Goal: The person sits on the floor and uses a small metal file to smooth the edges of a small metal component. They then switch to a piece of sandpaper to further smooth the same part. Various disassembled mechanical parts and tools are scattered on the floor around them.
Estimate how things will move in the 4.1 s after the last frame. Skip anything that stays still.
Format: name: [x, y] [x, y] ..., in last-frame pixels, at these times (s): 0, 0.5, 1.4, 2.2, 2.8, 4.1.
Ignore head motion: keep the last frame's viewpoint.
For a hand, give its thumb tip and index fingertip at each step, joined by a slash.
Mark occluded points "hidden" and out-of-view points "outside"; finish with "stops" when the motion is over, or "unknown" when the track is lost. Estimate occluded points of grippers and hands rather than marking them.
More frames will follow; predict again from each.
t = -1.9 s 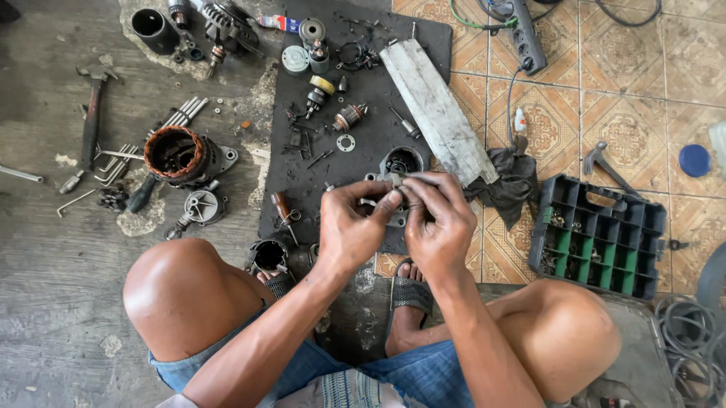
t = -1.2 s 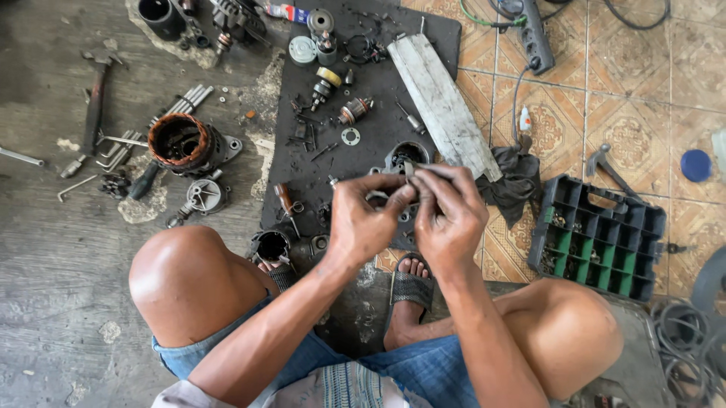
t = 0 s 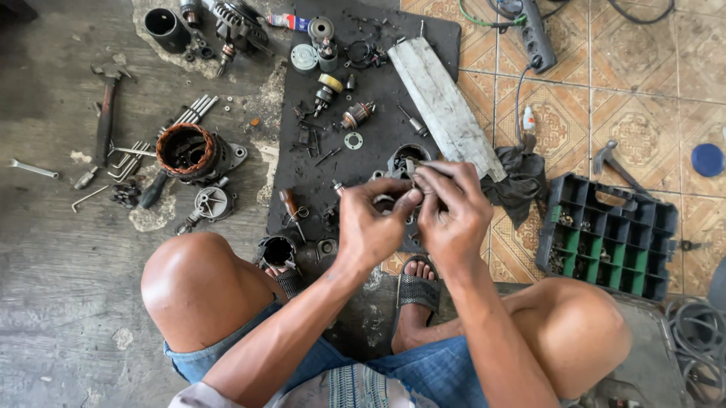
folded gray sandpaper: [412, 168] [409, 172] [410, 174] [408, 177] stops
right hand: [426, 173]/[416, 171] [417, 176]/[413, 176] [423, 178]/[412, 178] [420, 181]/[410, 181] [424, 188]/[414, 190] [422, 186]/[412, 188]

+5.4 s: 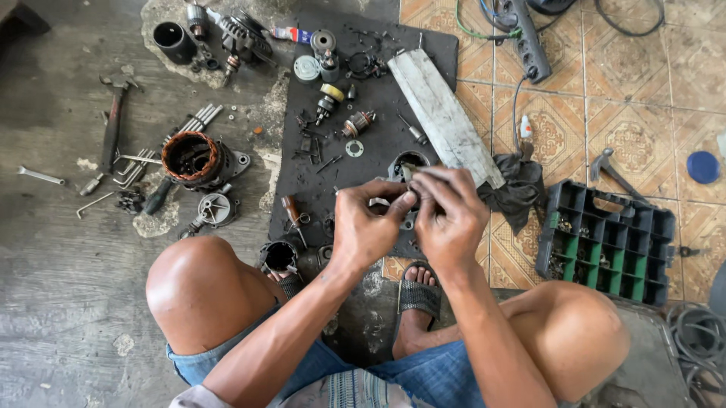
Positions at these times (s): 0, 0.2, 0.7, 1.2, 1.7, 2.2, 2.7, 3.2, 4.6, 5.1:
folded gray sandpaper: [408, 173] [409, 179] [409, 182] [449, 192] [437, 194] [435, 196] [428, 201] [420, 202] [418, 192] [419, 201]
left hand: [414, 193]/[413, 184] [409, 190]/[410, 182] [408, 196]/[408, 187] [402, 184]/[405, 172] [417, 200]/[419, 185] [417, 202]/[418, 188] [420, 204]/[422, 193] [412, 196]/[412, 186] [412, 192]/[413, 185] [414, 185]/[414, 175]
right hand: [421, 176]/[412, 176] [423, 182]/[413, 181] [422, 186]/[410, 185] [459, 195]/[453, 190] [439, 200]/[442, 197] [430, 198]/[434, 192] [433, 197]/[430, 193] [423, 197]/[417, 192] [415, 183]/[412, 180] [421, 186]/[416, 183]

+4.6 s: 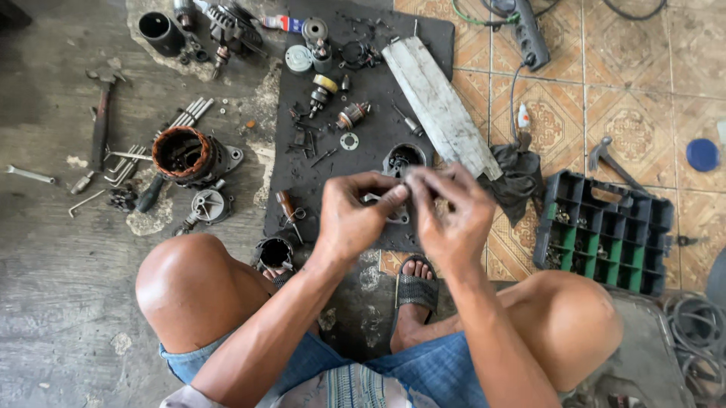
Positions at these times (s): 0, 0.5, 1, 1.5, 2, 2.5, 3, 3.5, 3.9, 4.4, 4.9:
small copper contact piece: [404, 184] [406, 175] [404, 177] [405, 183] [409, 183] [416, 187] [403, 178] [403, 169] [408, 180] [409, 177] [411, 169]
left hand: [406, 187]/[407, 180] [408, 180]/[409, 170] [408, 187]/[409, 176] [407, 189]/[409, 179] [413, 190]/[413, 180] [420, 194]/[419, 184] [405, 187]/[406, 175] [401, 175]/[402, 165] [410, 185]/[410, 175] [411, 182]/[411, 170] [412, 176]/[412, 166]
right hand: [409, 178]/[406, 175] [416, 182]/[410, 178] [417, 177]/[411, 171] [415, 176]/[411, 172] [414, 171]/[410, 168] [423, 163]/[422, 162] [414, 170]/[409, 167] [413, 183]/[409, 180] [419, 172]/[417, 169] [417, 165]/[416, 167] [420, 174]/[416, 172]

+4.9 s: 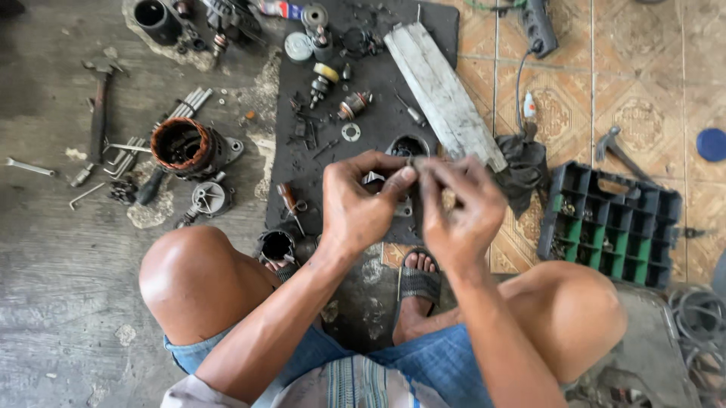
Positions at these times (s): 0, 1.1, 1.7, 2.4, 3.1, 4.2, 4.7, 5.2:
small copper contact piece: [411, 163] [405, 169] [405, 175] [386, 160] [412, 199] [430, 217] [431, 220] [431, 223]
folded gray sandpaper: [417, 186] [412, 181] [411, 176] [454, 197] [458, 204] [466, 222] [468, 227] [466, 229]
left hand: [411, 171]/[412, 160] [405, 175]/[407, 167] [408, 181]/[409, 171] [385, 168]/[389, 159] [409, 206]/[418, 190] [432, 226]/[433, 206] stops
right hand: [420, 168]/[416, 167] [417, 160]/[416, 158] [415, 164]/[413, 163] [458, 172]/[461, 167] [456, 192]/[463, 183] [434, 220]/[459, 204] [438, 223]/[464, 210] [438, 222]/[462, 211]

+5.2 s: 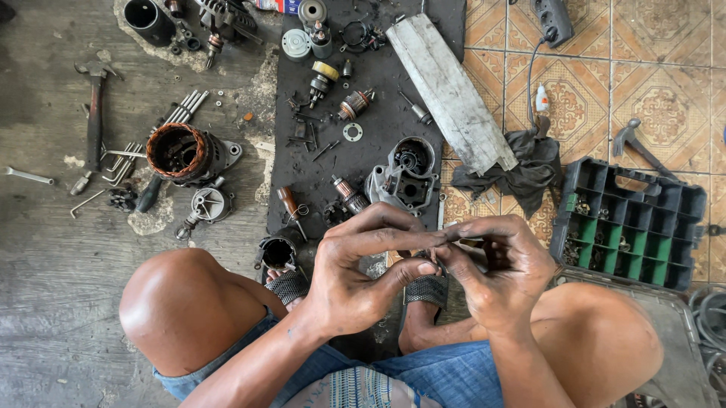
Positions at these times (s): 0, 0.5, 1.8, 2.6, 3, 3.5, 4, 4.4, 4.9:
small copper contact piece: [433, 254] [435, 253] [434, 250] [439, 248] [435, 249] [435, 246] [431, 243] [411, 219] [416, 225]
folded gray sandpaper: [473, 256] [476, 259] [476, 258] [478, 257] [477, 258] [475, 256] [472, 254] [443, 226] [424, 230]
left hand: [433, 267]/[439, 240] [433, 263]/[433, 240] [430, 257]/[434, 240] [427, 255]/[433, 236] [432, 260]/[434, 241] [425, 259]/[432, 239] [433, 262]/[434, 236] [419, 237]/[416, 208] [426, 241]/[426, 223]
right hand: [442, 247]/[468, 235] [441, 248]/[474, 238] [443, 246]/[472, 238] [441, 247]/[474, 244] [442, 247]/[474, 242] [444, 250]/[469, 244] [440, 245]/[461, 239] [445, 230]/[434, 194] [426, 227]/[430, 217]

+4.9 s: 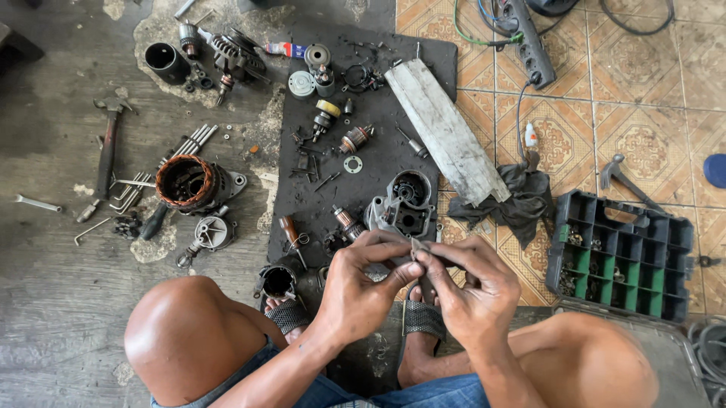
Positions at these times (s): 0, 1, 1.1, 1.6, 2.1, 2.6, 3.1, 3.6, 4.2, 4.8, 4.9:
small copper contact piece: [414, 254] [407, 245] [401, 235] [402, 231] [398, 231] [402, 228] [398, 226] [404, 229] [387, 212] [408, 238] [410, 238]
folded gray sandpaper: [422, 258] [414, 244] [405, 266] [408, 261] [406, 261] [412, 240] [407, 245] [412, 246] [433, 247] [426, 249] [423, 251]
left hand: [423, 268]/[423, 252] [419, 253]/[420, 239] [410, 244]/[410, 234] [405, 242]/[408, 230] [404, 241]/[405, 228] [410, 238]/[408, 222] [410, 234]/[412, 224] [414, 238]/[416, 227] [383, 221]/[386, 202] [412, 250]/[419, 226] [412, 251]/[417, 227]
right hand: [423, 255]/[427, 246] [417, 226]/[415, 224] [408, 249]/[403, 244] [413, 249]/[407, 242] [411, 244]/[404, 237] [421, 234]/[410, 225] [416, 238]/[409, 232] [420, 241]/[414, 238] [439, 241]/[442, 240] [431, 248]/[433, 242] [424, 249]/[431, 247]

